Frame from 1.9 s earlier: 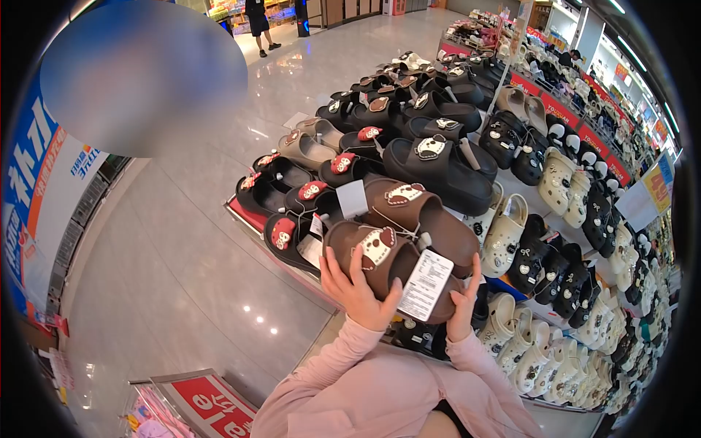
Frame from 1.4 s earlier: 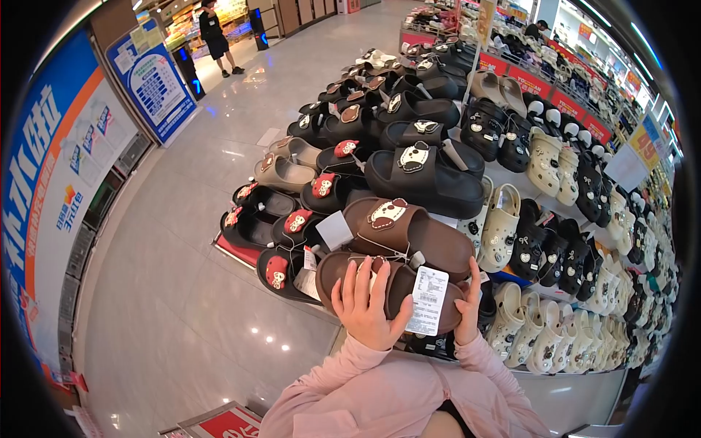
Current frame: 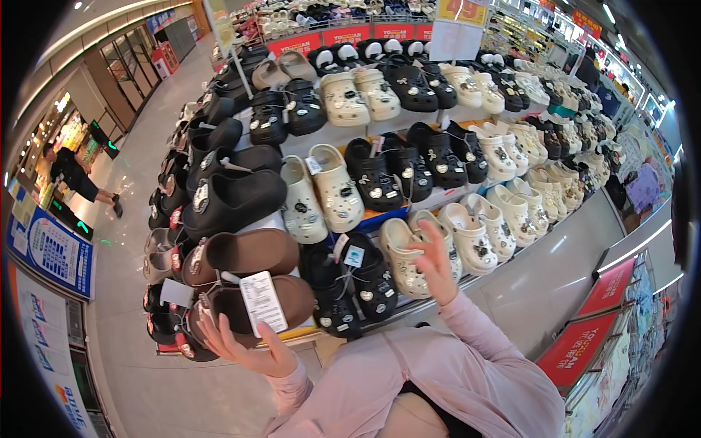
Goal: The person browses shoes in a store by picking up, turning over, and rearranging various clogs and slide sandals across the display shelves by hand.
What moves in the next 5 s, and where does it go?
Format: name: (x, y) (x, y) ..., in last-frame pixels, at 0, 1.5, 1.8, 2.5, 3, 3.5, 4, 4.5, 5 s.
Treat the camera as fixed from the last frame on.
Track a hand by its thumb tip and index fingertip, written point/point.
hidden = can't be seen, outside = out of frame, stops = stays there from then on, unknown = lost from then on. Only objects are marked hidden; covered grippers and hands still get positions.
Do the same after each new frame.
pair of brown slide sandals with dog charms: (246, 285) (212, 296) stops
left hand: (257, 323)/(220, 314) (270, 100)/(273, 99) (265, 96)/(267, 91) (298, 94)/(283, 84) (328, 82)/(318, 65) (355, 90)/(355, 69) (352, 93)/(354, 70) (366, 97)/(364, 74) (455, 157)/(447, 144)
right hand: (417, 259)/(426, 222) (495, 195)/(492, 188) (487, 186)/(483, 177) (483, 181)/(482, 170) (460, 164)/(463, 146) (377, 111)/(394, 95) (435, 93)/(454, 97) (445, 90)/(460, 99) (557, 174)/(559, 172)

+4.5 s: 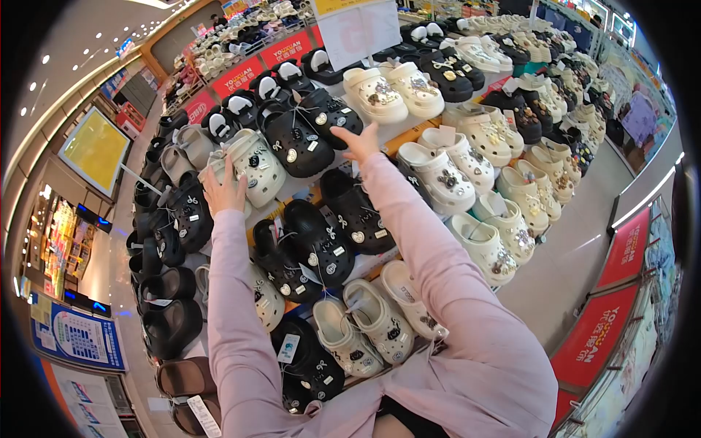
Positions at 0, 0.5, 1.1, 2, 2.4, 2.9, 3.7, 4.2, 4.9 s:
pair of cream clogs with silver jewel charms: (392, 92) (392, 92) (392, 92) (389, 91) (384, 93) (387, 92) (407, 84) (407, 84) (394, 88)
left hand: (243, 179)/(228, 155) (340, 257)/(328, 236) (407, 137)/(396, 140) (374, 100)/(365, 123) (364, 109)/(360, 122) (389, 114)/(366, 127) (464, 101)/(451, 109) (440, 77)/(436, 74) (396, 91)/(388, 104)
right hand: (332, 129)/(370, 121) (531, 211)/(536, 198) (440, 112)/(448, 114) (408, 91)/(417, 99) (471, 67)/(482, 61) (457, 66)/(468, 69) (524, 88)/(517, 91) (526, 80)/(519, 82) (471, 72)/(467, 65)

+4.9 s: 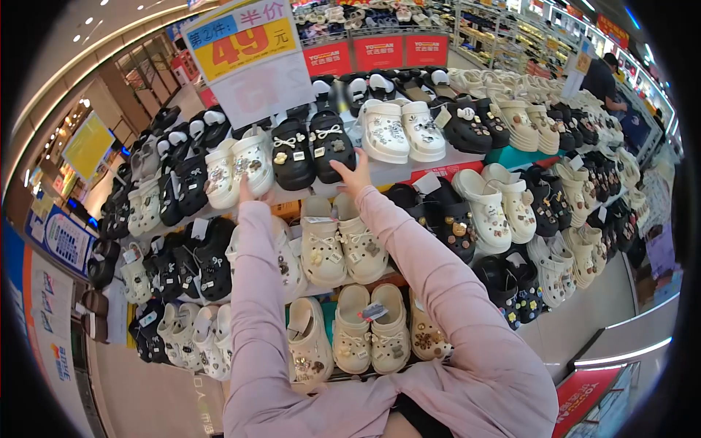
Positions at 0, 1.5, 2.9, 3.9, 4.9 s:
left hand: (242, 172)/(251, 178) (393, 144)/(367, 157) (455, 132)/(441, 143) (539, 148)/(512, 157) (515, 125)/(495, 133)
right hand: (330, 163)/(355, 146) (475, 138)/(486, 144) (489, 131)/(488, 128) (558, 146)/(560, 143) (543, 128)/(548, 128)

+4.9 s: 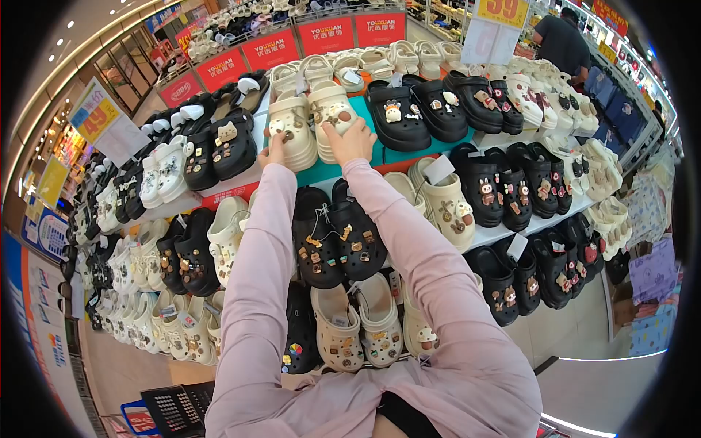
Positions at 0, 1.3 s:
left hand: (284, 133)/(272, 145) (271, 166)/(260, 186)
right hand: (323, 127)/(361, 120) (437, 92)/(466, 81)

